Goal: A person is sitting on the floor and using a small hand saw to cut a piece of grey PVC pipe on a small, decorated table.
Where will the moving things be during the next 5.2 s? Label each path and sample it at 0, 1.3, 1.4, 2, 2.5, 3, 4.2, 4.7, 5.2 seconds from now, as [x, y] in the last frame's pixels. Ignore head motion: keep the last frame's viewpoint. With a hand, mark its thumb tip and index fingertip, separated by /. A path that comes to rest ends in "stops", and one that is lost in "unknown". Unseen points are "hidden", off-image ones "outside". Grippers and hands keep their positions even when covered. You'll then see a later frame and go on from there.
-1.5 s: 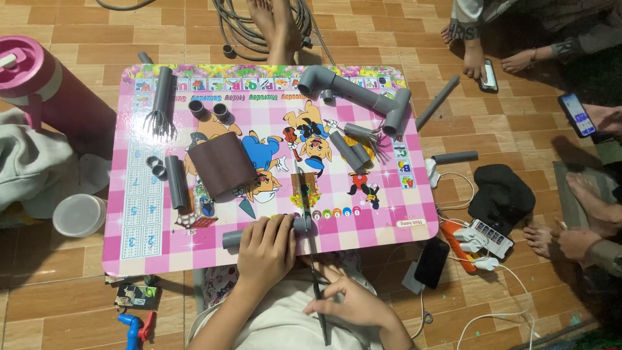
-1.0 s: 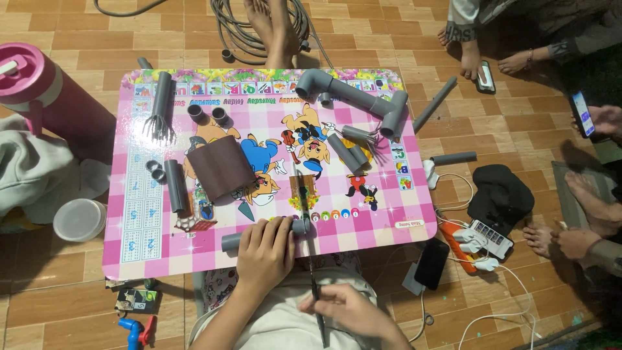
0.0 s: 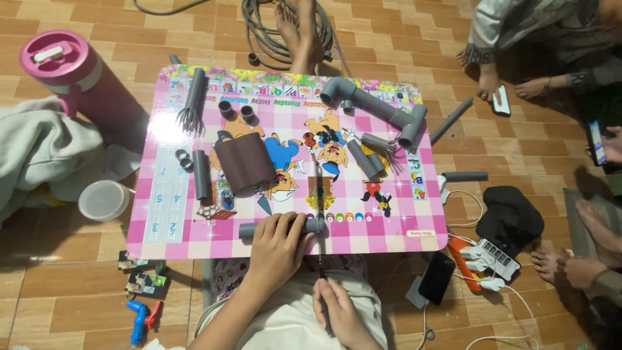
small hand saw with black handle: [321, 248] [328, 248] [327, 246] [330, 245] [334, 253] [328, 244] [322, 232] [325, 238] [328, 239]
grey PVC pipe piece: [282, 228] [281, 234] [280, 232] [282, 236] [280, 234] [278, 230] [280, 233] [285, 242] [284, 234]
left hand: [310, 232]/[301, 211] [293, 237]/[297, 222] [292, 238]/[297, 221] [300, 233]/[300, 215] [297, 230]/[303, 210] [296, 227]/[298, 208] [298, 234]/[303, 212] [303, 242]/[308, 221] [301, 237]/[308, 217]
right hand: [323, 283]/[314, 296] [335, 289]/[342, 289] [334, 285]/[342, 287] [339, 281]/[349, 284] [340, 295]/[346, 294] [335, 284]/[344, 280] [327, 261]/[333, 263] [327, 263]/[335, 265] [333, 271]/[341, 272]

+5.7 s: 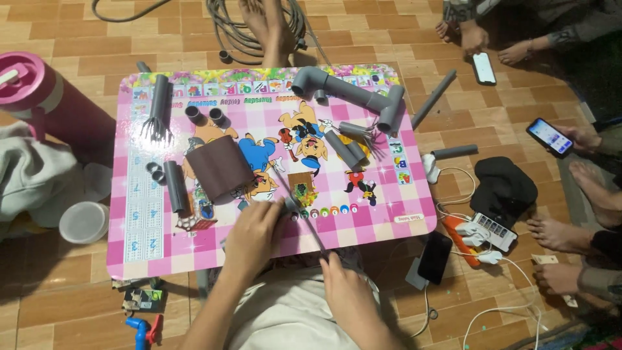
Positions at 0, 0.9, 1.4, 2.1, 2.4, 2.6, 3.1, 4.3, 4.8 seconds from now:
grey PVC pipe piece: [260, 225] [272, 231] [274, 235] [269, 228] [269, 229] [272, 230] stops
left hand: [280, 220]/[280, 198] [291, 230]/[292, 207] [293, 232]/[294, 213] [291, 222]/[288, 205] [289, 228]/[289, 208] [287, 248]/[292, 213] [261, 234]/[273, 209] [294, 232]/[290, 213] [291, 232]/[290, 212]
right hand: [323, 268]/[333, 262] [321, 257]/[329, 258] [324, 260]/[332, 263] [324, 262]/[331, 262] [322, 260]/[328, 258] [322, 262]/[328, 264] [323, 277]/[330, 278] [316, 277]/[327, 285] [314, 277]/[326, 286]

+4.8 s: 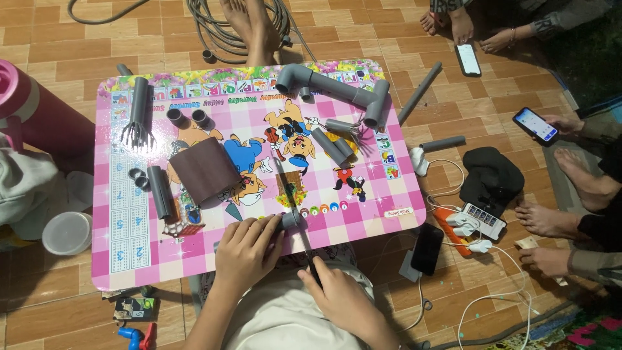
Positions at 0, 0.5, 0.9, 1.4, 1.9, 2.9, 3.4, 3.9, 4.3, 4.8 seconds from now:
grey PVC pipe piece: [259, 233] [257, 232] [257, 231] [255, 232] [257, 232] [258, 236] [257, 230] [251, 228] [249, 221] [255, 223]
left hand: [278, 231]/[276, 211] [273, 231]/[271, 210] [281, 243]/[274, 211] [277, 227]/[270, 209] [278, 231]/[275, 214] [276, 237]/[279, 217] [278, 227]/[274, 211] [269, 225]/[268, 206] [264, 219]/[266, 201] [263, 231]/[270, 204]
right hand: [304, 275]/[316, 283] [311, 267]/[304, 280] [313, 268]/[307, 277] [307, 269]/[307, 277] [308, 264]/[308, 274] [308, 267]/[317, 271] [311, 272]/[321, 269] [319, 289]/[330, 284] [316, 285]/[327, 275] [323, 284]/[325, 280]

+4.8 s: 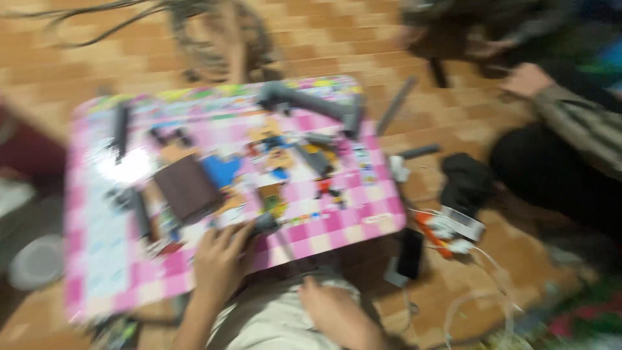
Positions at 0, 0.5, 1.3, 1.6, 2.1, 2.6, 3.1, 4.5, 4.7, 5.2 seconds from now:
small hand saw with black handle: [291, 256] [285, 252] [294, 249] [302, 269] [301, 270] [301, 247] [311, 273] [306, 267] [310, 271] [302, 263]
grey PVC pipe piece: [238, 240] [230, 238] [244, 244] [239, 243] [236, 245] [253, 248] [243, 242] [242, 245] stops
left hand: [246, 248]/[253, 220] [245, 232]/[243, 217] [261, 236]/[258, 222] [256, 235]/[252, 220] [255, 236]/[249, 221] [271, 244]/[270, 227] [262, 234]/[256, 219] [263, 237]/[257, 223] [262, 237]/[256, 222] [257, 236]/[252, 221]
right hand: [310, 299]/[312, 294] [296, 283]/[308, 284] [299, 278]/[311, 277] [317, 310]/[331, 302] [315, 308]/[325, 303] [302, 274]/[312, 273] [325, 311]/[335, 299] [314, 303]/[324, 291] [321, 308]/[331, 300] [313, 300]/[324, 299]

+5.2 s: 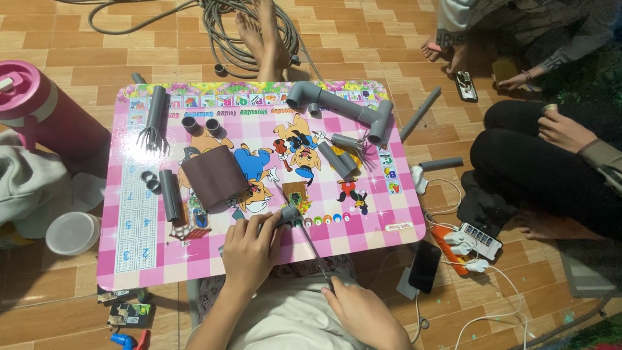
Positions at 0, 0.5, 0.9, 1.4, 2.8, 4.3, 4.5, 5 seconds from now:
small hand saw with black handle: [317, 257] [313, 247] [311, 243] [325, 268] [313, 256] [314, 251] [311, 252] [312, 247]
left hand: [278, 225]/[274, 210] [284, 234]/[283, 220] [284, 231]/[281, 216] [278, 226]/[275, 210] [281, 233]/[281, 216] stops
right hand: [326, 294]/[336, 294] [318, 283]/[328, 283] [313, 276]/[323, 277] [339, 308]/[348, 296] [317, 287]/[327, 284] [318, 292]/[326, 289] [315, 307]/[321, 302] [325, 297]/[333, 298]

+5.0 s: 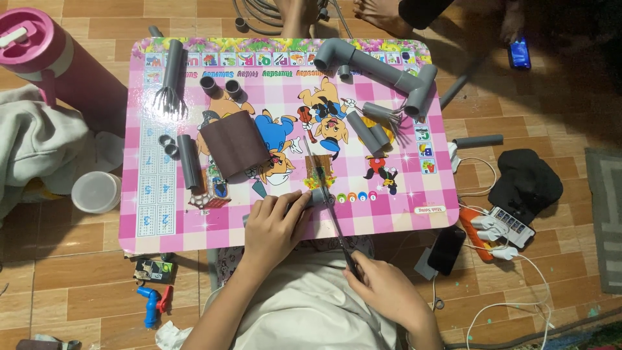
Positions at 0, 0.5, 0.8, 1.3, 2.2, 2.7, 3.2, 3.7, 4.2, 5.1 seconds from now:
left hand: [306, 207]/[305, 189] [311, 209]/[306, 189] [308, 213]/[308, 194] [310, 211]/[308, 191] [304, 212]/[308, 193] [304, 209]/[307, 190] [305, 210]/[308, 193] [306, 210]/[307, 191] [304, 206]/[303, 187] [295, 186]/[289, 187]
right hand: [347, 275]/[355, 277] [336, 265]/[338, 270] [330, 256]/[331, 262] [338, 268]/[347, 266] [333, 240]/[344, 243] [336, 254]/[348, 255] [341, 265]/[352, 264] [334, 254]/[346, 252] [346, 274]/[358, 273] [334, 250]/[344, 248]

